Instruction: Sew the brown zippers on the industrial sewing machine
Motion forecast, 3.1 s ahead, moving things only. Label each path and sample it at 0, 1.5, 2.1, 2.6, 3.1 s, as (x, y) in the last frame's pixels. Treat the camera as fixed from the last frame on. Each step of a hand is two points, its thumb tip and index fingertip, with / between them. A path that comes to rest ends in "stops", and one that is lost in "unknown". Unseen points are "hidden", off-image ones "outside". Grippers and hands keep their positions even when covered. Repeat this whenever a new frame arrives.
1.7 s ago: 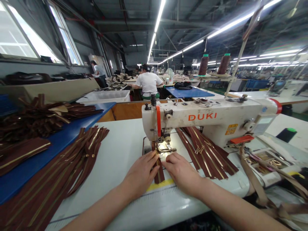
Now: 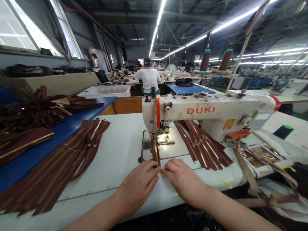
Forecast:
brown zipper with gold teeth: (155, 152) (154, 149) (155, 142) (155, 144) (154, 137)
left hand: (156, 176)/(165, 171) (156, 174)/(163, 166) (157, 160)/(160, 154) (154, 162)/(156, 154) (154, 150)/(156, 146)
right hand: (167, 178)/(162, 176) (159, 155)/(161, 157) (159, 150)/(160, 152) (160, 156)/(160, 156) (159, 149)/(159, 150)

